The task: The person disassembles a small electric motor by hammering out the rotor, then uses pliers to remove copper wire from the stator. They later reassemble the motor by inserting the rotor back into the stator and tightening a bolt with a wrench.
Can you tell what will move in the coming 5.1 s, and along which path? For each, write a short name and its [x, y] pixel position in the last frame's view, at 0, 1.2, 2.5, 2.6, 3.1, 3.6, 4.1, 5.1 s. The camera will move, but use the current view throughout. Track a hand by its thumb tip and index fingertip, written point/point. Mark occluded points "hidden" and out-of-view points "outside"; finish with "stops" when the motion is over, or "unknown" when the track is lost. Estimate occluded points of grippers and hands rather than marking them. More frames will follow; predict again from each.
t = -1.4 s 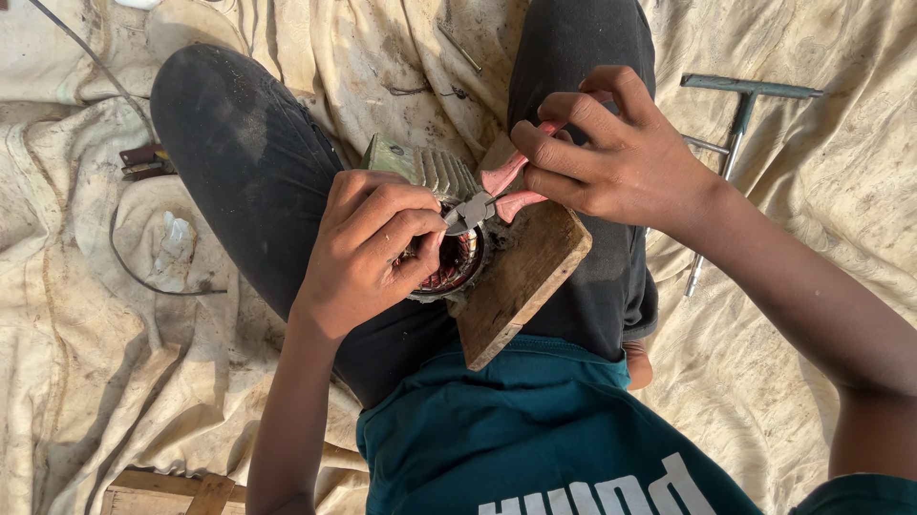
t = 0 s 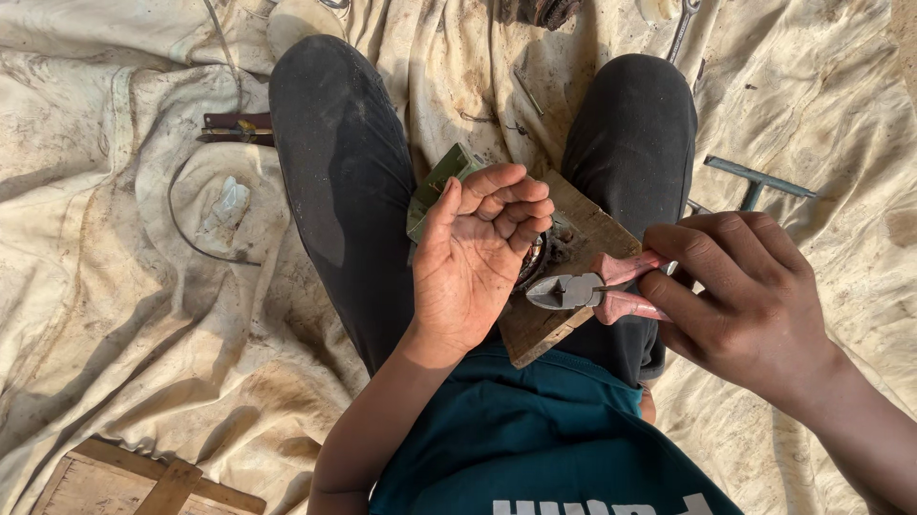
red-handled cutting pliers: [609, 288] [588, 221] [588, 224] [588, 225] [589, 226] [588, 224] [619, 222] [626, 427]
left hand: [448, 182]/[517, 177] [514, 249]/[521, 232] [509, 257]/[516, 244] [506, 258]/[512, 245] [508, 252]/[509, 242] [489, 155]/[575, 154] [418, 140]/[534, 147] [447, 226]/[591, 261]
right hand: [634, 298]/[662, 284] [606, 226]/[609, 184] [607, 232]/[634, 187] [607, 230]/[632, 188] [607, 228]/[620, 197] [602, 222]/[627, 209] [631, 225]/[665, 219] [648, 480]/[608, 468]

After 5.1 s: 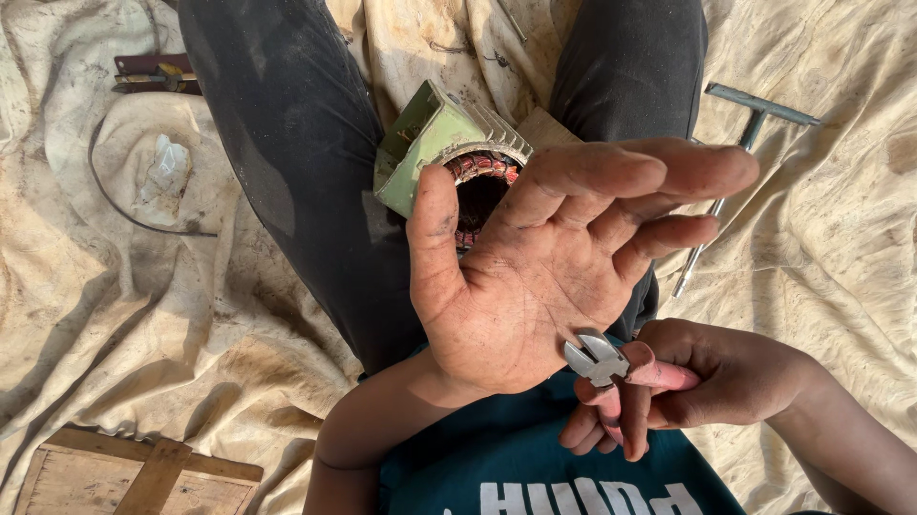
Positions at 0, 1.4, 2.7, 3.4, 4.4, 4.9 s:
red-handled cutting pliers: [628, 378] [631, 345] outside stops
green motor stator on wooden base: [461, 169] [461, 169] [506, 201] [511, 178] [501, 164] [490, 152]
left hand: [424, 172]/[606, 209] [378, 17]/outside [437, 112]/[419, 136] outside/[395, 8] [366, 81]/[394, 76] [346, 75]/[402, 68]
right hand: [651, 430]/[611, 422] [654, 393]/[608, 366] [682, 115]/[641, 175] [726, 56]/[686, 122] [720, 33]/[668, 104] [704, 9]/[662, 77]

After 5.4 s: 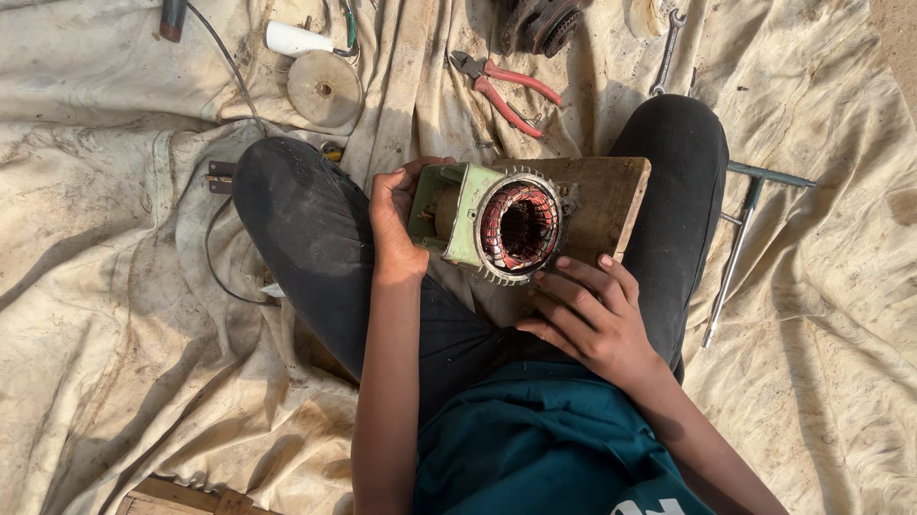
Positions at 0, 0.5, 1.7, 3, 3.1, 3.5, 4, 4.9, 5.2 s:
green motor stator on wooden base: [519, 223] [519, 196] [527, 212] [523, 229] [525, 238] [537, 246] [534, 239] [522, 226] [525, 233]
yellow-handled pliers: [331, 152] [331, 152] [331, 152] [331, 152] [331, 152] [331, 152] [331, 152] [299, 157] [185, 82]
left hand: [394, 172]/[435, 163] [382, 173]/[427, 161] [473, 151]/[461, 164] [438, 186]/[451, 193] [435, 183]/[449, 186] [403, 185]/[414, 163] [303, 163]/[301, 169] [287, 166]/[300, 135] [156, 115]/[91, 73]
right hand: [526, 325]/[537, 295] [560, 285]/[589, 270] [661, 124]/[642, 160] [522, 182]/[540, 118] [462, 179]/[479, 140] [473, 173]/[499, 174] [471, 170]/[495, 169] [457, 165]/[481, 156] [460, 171]/[484, 163]

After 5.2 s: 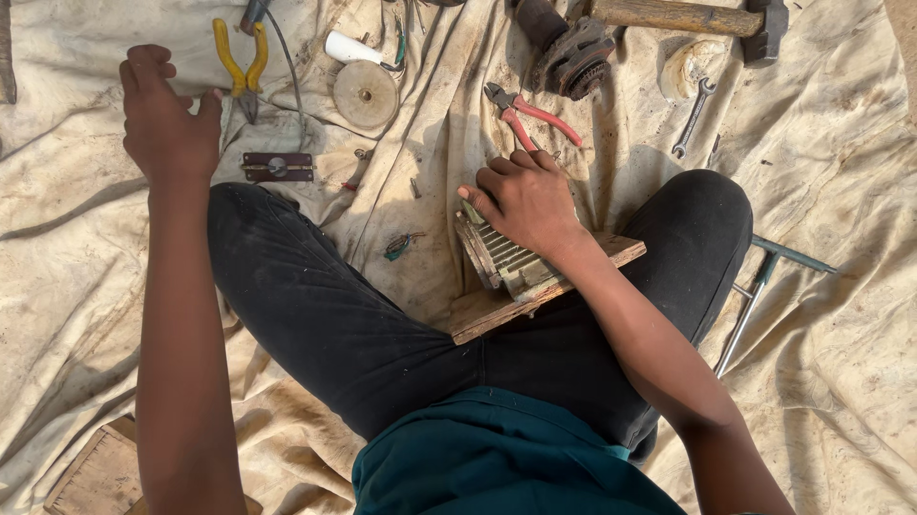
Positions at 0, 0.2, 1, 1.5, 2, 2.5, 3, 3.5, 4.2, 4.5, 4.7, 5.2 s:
green motor stator on wooden base: [519, 263] [518, 260] [502, 253] [497, 244] [507, 216] [507, 217] [505, 201] [498, 213] stops
large T-handle socket wrench: [759, 283] [759, 283] [759, 283] [759, 283] [759, 283] [759, 283] [759, 283] [759, 283] [759, 283] [759, 283] [764, 280] [772, 248]
left hand: [213, 97]/[169, 52] [181, 243]/[173, 240] [311, 288]/[295, 254] [269, 273]/[261, 261] [500, 282]/[470, 266] [509, 294]/[459, 287] [455, 133]/[432, 157] [444, 135]/[421, 165] [421, 138]/[408, 166] [425, 137]/[408, 166] [421, 141]/[408, 168] [418, 142]/[398, 172]
right hand: [466, 193]/[492, 190] [467, 193]/[493, 190] [449, 182]/[475, 182] [457, 182]/[469, 151] [605, 159]/[587, 209] [640, 164]/[628, 205] [639, 161]/[621, 181] [684, 336]/[749, 345] [669, 327]/[739, 341] [657, 344]/[716, 350] [684, 347]/[740, 350] [672, 341]/[728, 345]

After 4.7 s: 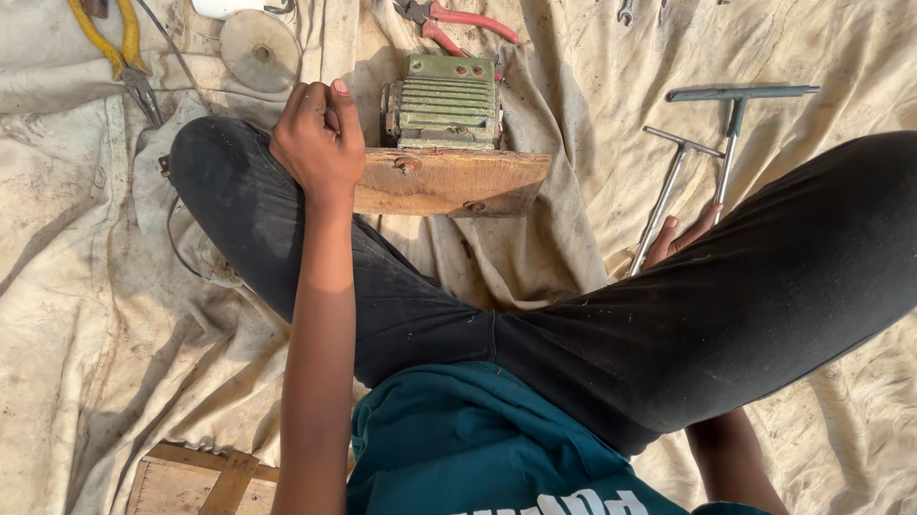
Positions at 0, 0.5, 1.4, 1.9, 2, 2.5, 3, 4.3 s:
large T-handle socket wrench: [734, 132] [742, 91] [735, 141] [869, 116] [794, 131] [719, 136] [723, 123] [723, 123]
left hand: [338, 83]/[335, 117] [335, 84]/[327, 124] [370, 88]/[348, 85] [368, 81]/[353, 83] [369, 84]/[357, 85] [370, 80]/[359, 84] [384, 86]/[369, 94] [422, 80]/[409, 68]
right hand: [671, 220]/[726, 208] [657, 218]/[713, 206] [723, 205]/[736, 221] [789, 207]/[753, 210] [755, 207]/[727, 212] [686, 186]/[686, 192] [511, 126]/[515, 108] [457, 64]/[487, 88]

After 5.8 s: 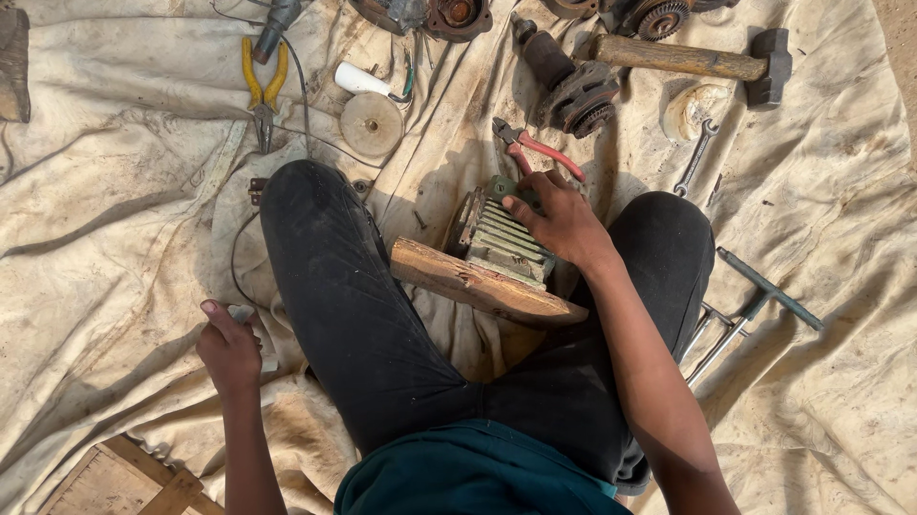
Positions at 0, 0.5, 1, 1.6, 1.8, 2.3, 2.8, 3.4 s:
crumpled whitish plastic scrap: [258, 335] [262, 327] [243, 308] [222, 287] stops
left hand: [208, 301]/[255, 326] [226, 296]/[249, 307] [215, 297]/[230, 317] [318, 208]/[320, 207] [491, 202]/[481, 188] [501, 223]/[478, 197] [502, 219]/[479, 194] [482, 49]/[466, 10]
right hand: [503, 203]/[523, 189] [504, 203]/[521, 188] [499, 208]/[517, 188] [673, 132]/[650, 144] [660, 141]/[636, 154] [590, 141]/[570, 157] [531, 131]/[571, 61] [536, 122]/[569, 77]

